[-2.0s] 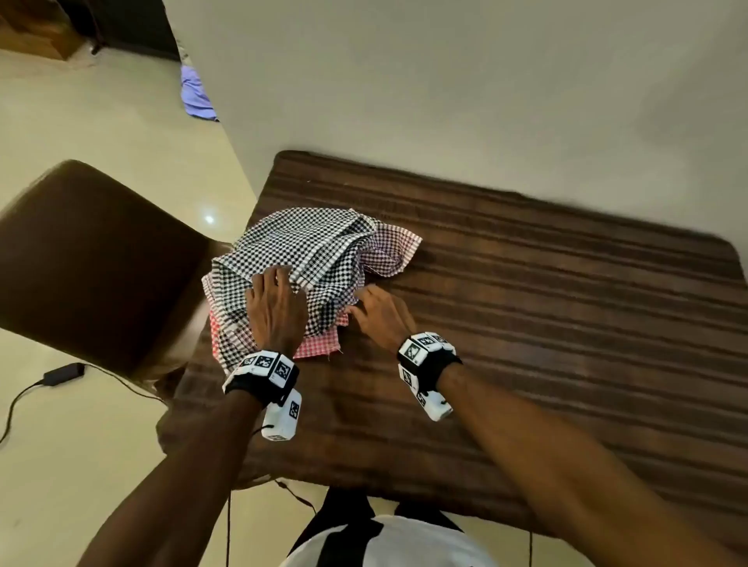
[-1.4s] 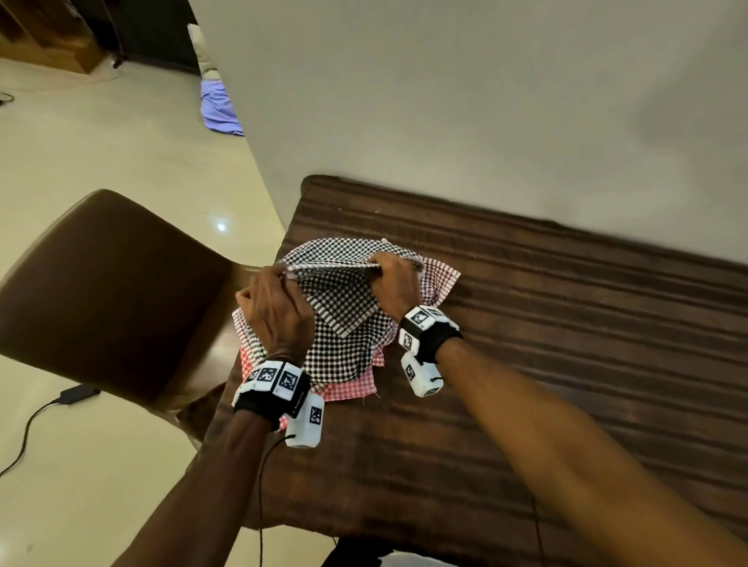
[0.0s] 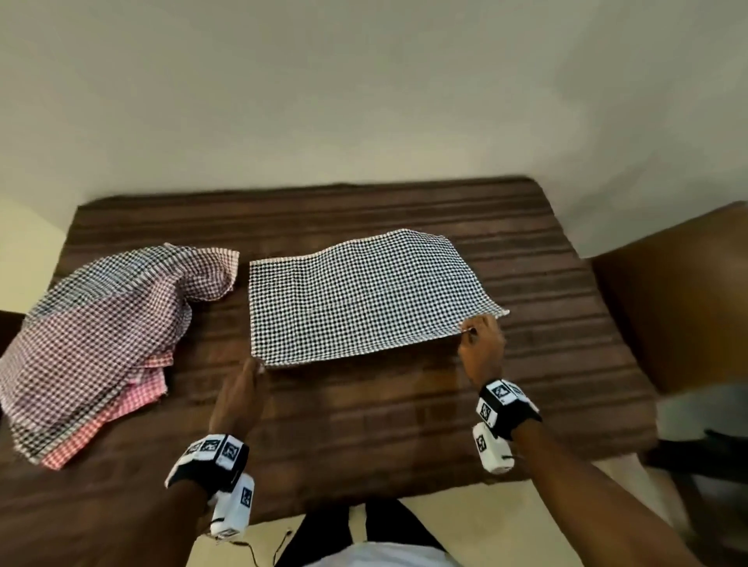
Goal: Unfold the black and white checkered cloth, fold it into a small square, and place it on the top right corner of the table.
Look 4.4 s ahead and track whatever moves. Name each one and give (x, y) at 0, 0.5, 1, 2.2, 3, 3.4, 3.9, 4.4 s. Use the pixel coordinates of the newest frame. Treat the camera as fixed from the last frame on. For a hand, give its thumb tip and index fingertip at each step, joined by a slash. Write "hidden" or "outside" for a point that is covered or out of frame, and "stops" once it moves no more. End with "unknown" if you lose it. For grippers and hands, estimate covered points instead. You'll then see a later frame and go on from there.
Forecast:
black and white checkered cloth: (365, 297) (367, 328) (366, 324) (366, 324) (345, 319) (319, 325) (313, 327) (310, 329)
left hand: (259, 376)/(261, 368) (273, 371)/(267, 370) (331, 287)/(321, 271) (276, 367)/(252, 353) (354, 274)/(353, 295) (276, 285)/(270, 292) (264, 289)/(252, 290) (279, 290)/(275, 275)
right hand: (469, 339)/(464, 334) (467, 376)/(470, 362) (350, 286)/(355, 265) (486, 353)/(504, 351) (337, 356)/(338, 352) (264, 376)/(270, 369) (250, 383)/(258, 374) (312, 312)/(318, 301)

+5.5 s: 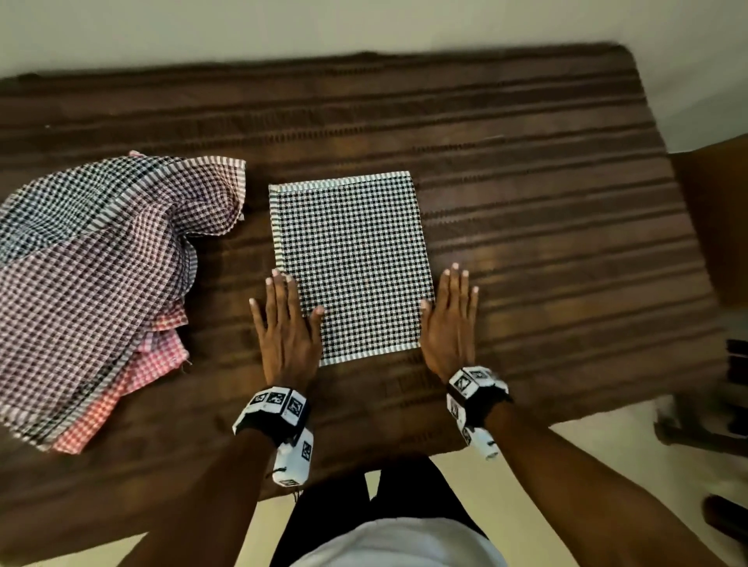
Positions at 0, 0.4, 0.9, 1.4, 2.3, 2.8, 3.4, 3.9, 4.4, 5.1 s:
black and white checkered cloth: (353, 267) (356, 268) (375, 309) (373, 299) (368, 292) (368, 292) (364, 292) (332, 297) (325, 302) (337, 311)
left hand: (317, 306)/(290, 280) (385, 370)/(354, 322) (335, 399)/(344, 374) (312, 280)/(301, 279) (345, 284)/(334, 269) (349, 298)/(327, 267) (379, 307)/(367, 278) (304, 265)/(298, 259) (299, 268)/(297, 257) (322, 296)/(306, 277)
right hand: (427, 301)/(447, 275) (425, 322)/(442, 292) (455, 378)/(449, 374) (448, 262)/(442, 260) (362, 288)/(354, 259) (436, 275)/(458, 250) (408, 280)/(418, 283) (297, 316)/(308, 307) (295, 309)/(330, 260) (326, 292)/(327, 246)

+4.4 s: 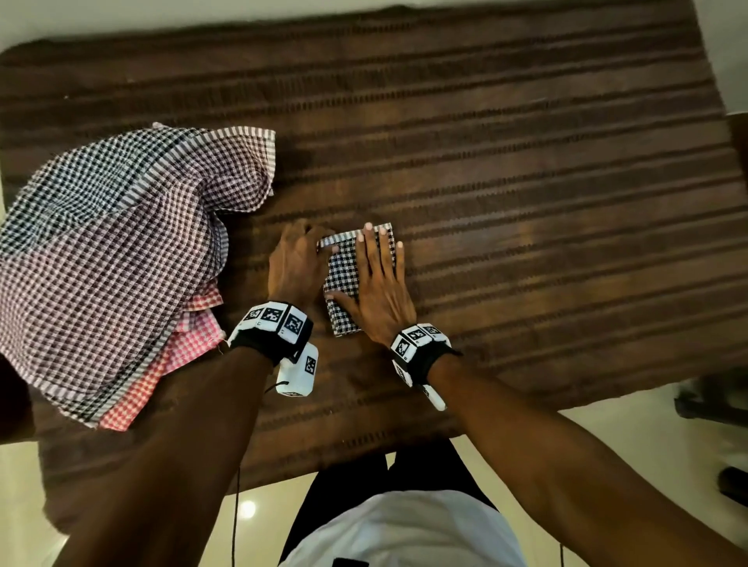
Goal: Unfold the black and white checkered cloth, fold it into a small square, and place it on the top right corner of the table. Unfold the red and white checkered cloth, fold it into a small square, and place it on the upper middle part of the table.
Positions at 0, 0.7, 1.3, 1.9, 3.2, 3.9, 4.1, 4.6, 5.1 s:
black and white checkered cloth: (358, 281) (370, 291) (471, 193) (648, 34) (637, 32) stops
dark red and white checkered cloth: (117, 281) (117, 281) (117, 281) (117, 281) (117, 281) (117, 281) (135, 278) (131, 226) (306, 81)
left hand: (333, 246)/(331, 235) (357, 275)/(340, 255) (465, 230)/(453, 227) (654, 37)/(631, 45) (428, 150)/(415, 183) (215, 257)/(211, 258) (247, 271)/(229, 250) (138, 234)/(115, 197) (23, 29)/outside
right hand: (330, 289)/(364, 238) (362, 271)/(362, 223) (523, 183)/(513, 174) (731, 30)/(723, 32) (449, 164)/(443, 170) (249, 228)/(241, 203) (238, 215)/(233, 205) (250, 93)/(231, 70) outside

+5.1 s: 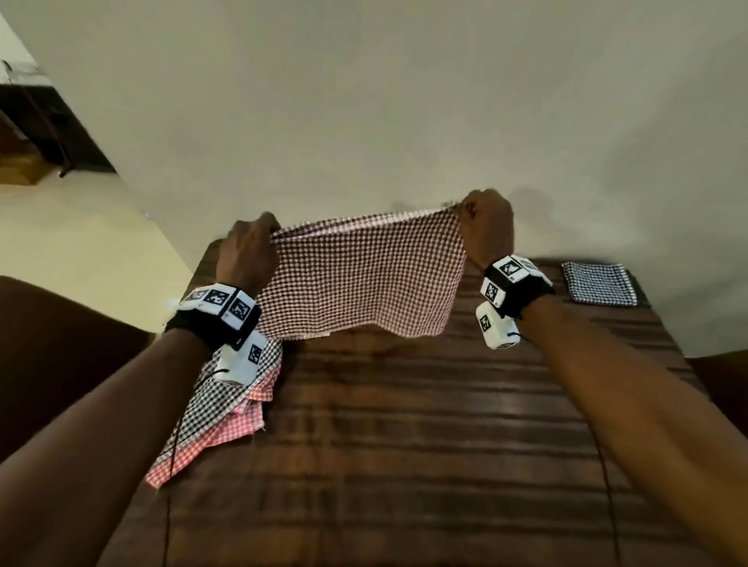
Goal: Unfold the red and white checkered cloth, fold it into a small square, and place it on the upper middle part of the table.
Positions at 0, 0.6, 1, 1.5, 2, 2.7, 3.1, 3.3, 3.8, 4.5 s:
dark red and white checkered cloth: (362, 275) (484, 345) (500, 360) (499, 362) (479, 383) (475, 384) (475, 384) (475, 384) (475, 384) (460, 375)
left hand: (268, 245)/(275, 235) (375, 401)/(380, 374) (422, 378)/(407, 366) (420, 363)/(394, 358) (377, 408)/(361, 412) (447, 343)/(433, 324) (416, 347)/(397, 326) (458, 396)/(438, 370) (389, 409)/(361, 387) (459, 351)/(441, 350)
right hand: (463, 210)/(467, 215) (579, 433)/(574, 412) (555, 431)/(570, 443) (582, 457)/(608, 452) (579, 456)/(602, 457) (480, 346)/(492, 329) (546, 370)/(570, 364) (468, 399)/(491, 383) (600, 445)/(623, 447) (474, 389)/(479, 384)

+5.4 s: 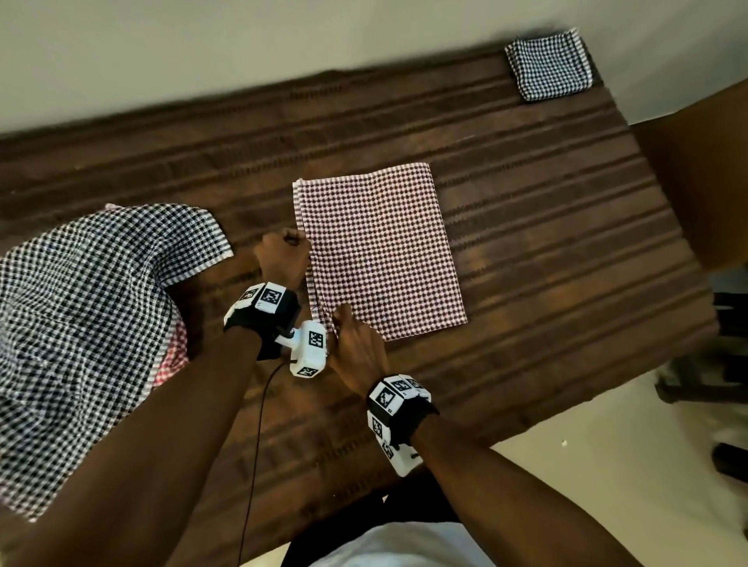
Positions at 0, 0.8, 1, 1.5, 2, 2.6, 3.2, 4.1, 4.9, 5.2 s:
dark red and white checkered cloth: (380, 255) (375, 258) (375, 258) (375, 258) (375, 258) (386, 255) (398, 305) (381, 285) stops
left hand: (305, 240)/(305, 238) (319, 235)/(310, 223) (354, 223)/(334, 200) (340, 236)/(312, 210) (334, 305)/(304, 280) (363, 335)/(361, 309) (354, 333)/(352, 317) (310, 269)/(298, 265) (351, 294)/(329, 266) (382, 299)/(363, 268)
right hand: (326, 337)/(340, 308) (374, 267)/(377, 260) (366, 221)/(367, 193) (410, 220)/(430, 193) (454, 294)/(471, 269) (455, 302)/(459, 279) (481, 297)/(476, 297) (438, 240)/(429, 224) (441, 265)/(448, 233) (439, 272)/(453, 250)

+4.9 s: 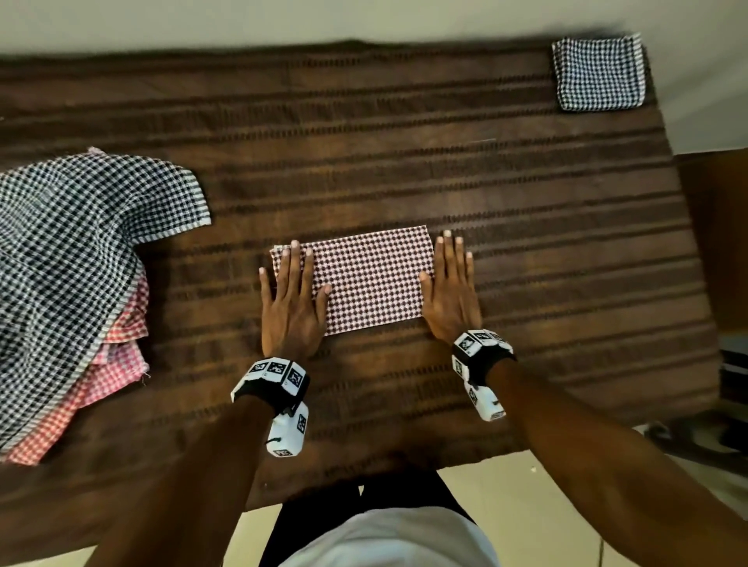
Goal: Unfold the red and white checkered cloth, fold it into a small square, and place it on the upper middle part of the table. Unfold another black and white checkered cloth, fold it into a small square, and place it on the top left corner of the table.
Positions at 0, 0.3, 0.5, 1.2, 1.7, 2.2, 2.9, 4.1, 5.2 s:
dark red and white checkered cloth: (356, 281) (356, 281) (358, 278) (322, 290) (314, 290) (320, 290) (307, 249) (336, 62) (272, 98)
left hand: (324, 287)/(306, 253) (353, 298)/(341, 262) (364, 306)/(350, 268) (304, 234)/(291, 233) (289, 255)/(283, 243) (286, 262)/(290, 245) (290, 242)/(282, 242) (307, 84)/(288, 89) (89, 301)/(83, 297)
right hand: (426, 273)/(442, 241) (421, 282)/(442, 260) (414, 275)/(439, 266) (308, 305)/(315, 275) (308, 272)/(332, 248) (308, 325)/(353, 287) (333, 228)/(330, 219) (380, 62)/(389, 77) (119, 292)/(109, 265)

